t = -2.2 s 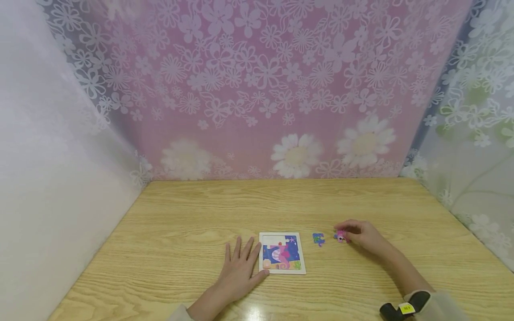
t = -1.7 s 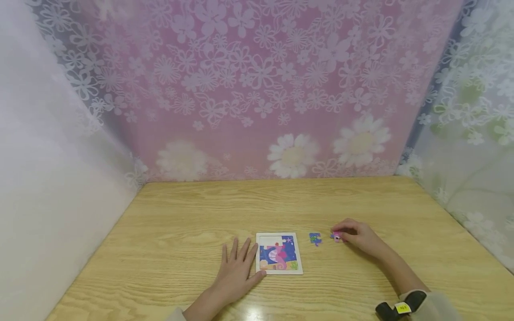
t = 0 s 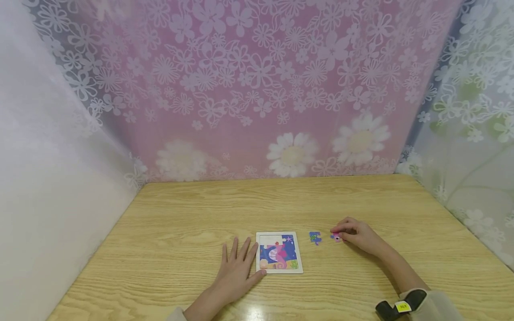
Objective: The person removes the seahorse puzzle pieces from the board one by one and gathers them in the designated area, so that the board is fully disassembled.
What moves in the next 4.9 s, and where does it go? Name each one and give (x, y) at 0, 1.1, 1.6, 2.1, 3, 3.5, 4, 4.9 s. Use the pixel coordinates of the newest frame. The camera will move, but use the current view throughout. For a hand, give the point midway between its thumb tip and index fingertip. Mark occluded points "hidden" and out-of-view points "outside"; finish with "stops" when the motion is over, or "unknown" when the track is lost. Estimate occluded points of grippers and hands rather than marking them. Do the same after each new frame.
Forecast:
right hand: (340, 232) (339, 226) (315, 224) (289, 232) (290, 243) stops

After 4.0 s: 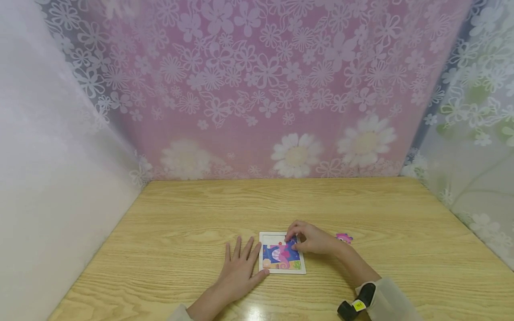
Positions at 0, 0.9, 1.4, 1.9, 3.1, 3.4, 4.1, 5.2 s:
dark blue corner puzzle piece: (292, 241) (292, 241) (291, 239) (291, 236) (318, 229) (326, 229) (345, 228) (369, 234)
right hand: (294, 244) (292, 244) (293, 237) (294, 234) (319, 225) (327, 225) (345, 223) (367, 225)

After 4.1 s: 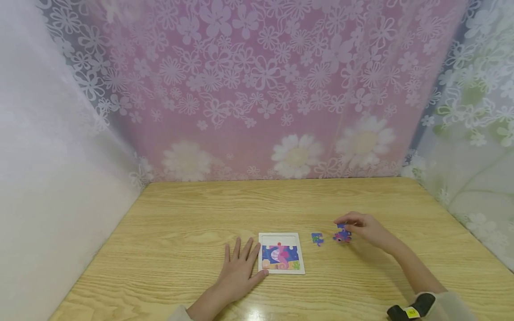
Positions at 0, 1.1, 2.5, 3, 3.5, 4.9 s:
dark blue corner puzzle piece: (344, 228) (368, 234) (365, 238) stops
right hand: (343, 223) (366, 225) (365, 232) stops

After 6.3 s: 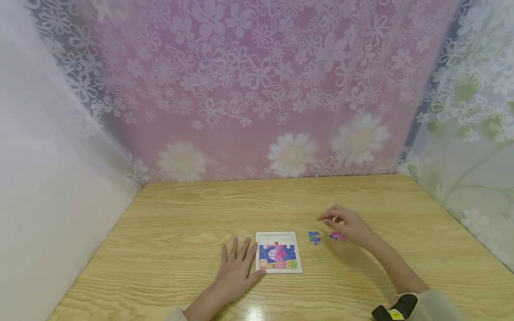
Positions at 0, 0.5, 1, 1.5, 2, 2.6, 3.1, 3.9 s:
right hand: (326, 219) (289, 227) (268, 237) (269, 245) (268, 249) (268, 247) (268, 245) (269, 243)

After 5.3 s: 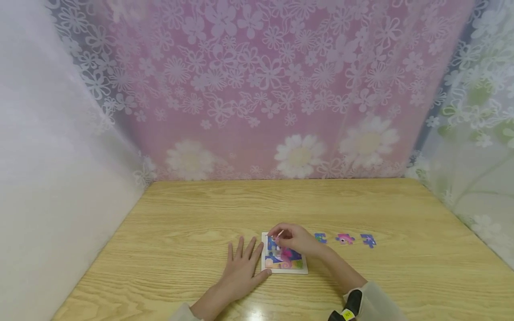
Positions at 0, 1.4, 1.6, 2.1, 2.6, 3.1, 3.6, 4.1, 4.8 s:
blue puzzle piece with white fin: (273, 244) (325, 250) (326, 252) (326, 256) stops
right hand: (277, 238) (329, 243) (329, 246) (328, 250) stops

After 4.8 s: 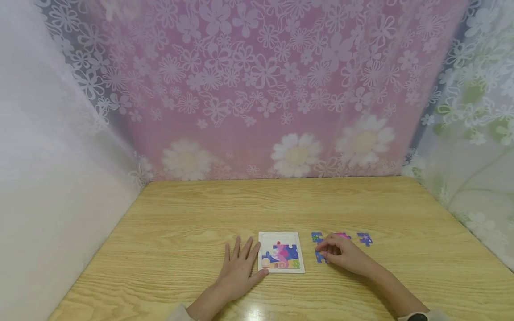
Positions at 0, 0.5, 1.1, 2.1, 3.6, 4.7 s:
right hand: (324, 252) (325, 248) (323, 242) (285, 239) stops

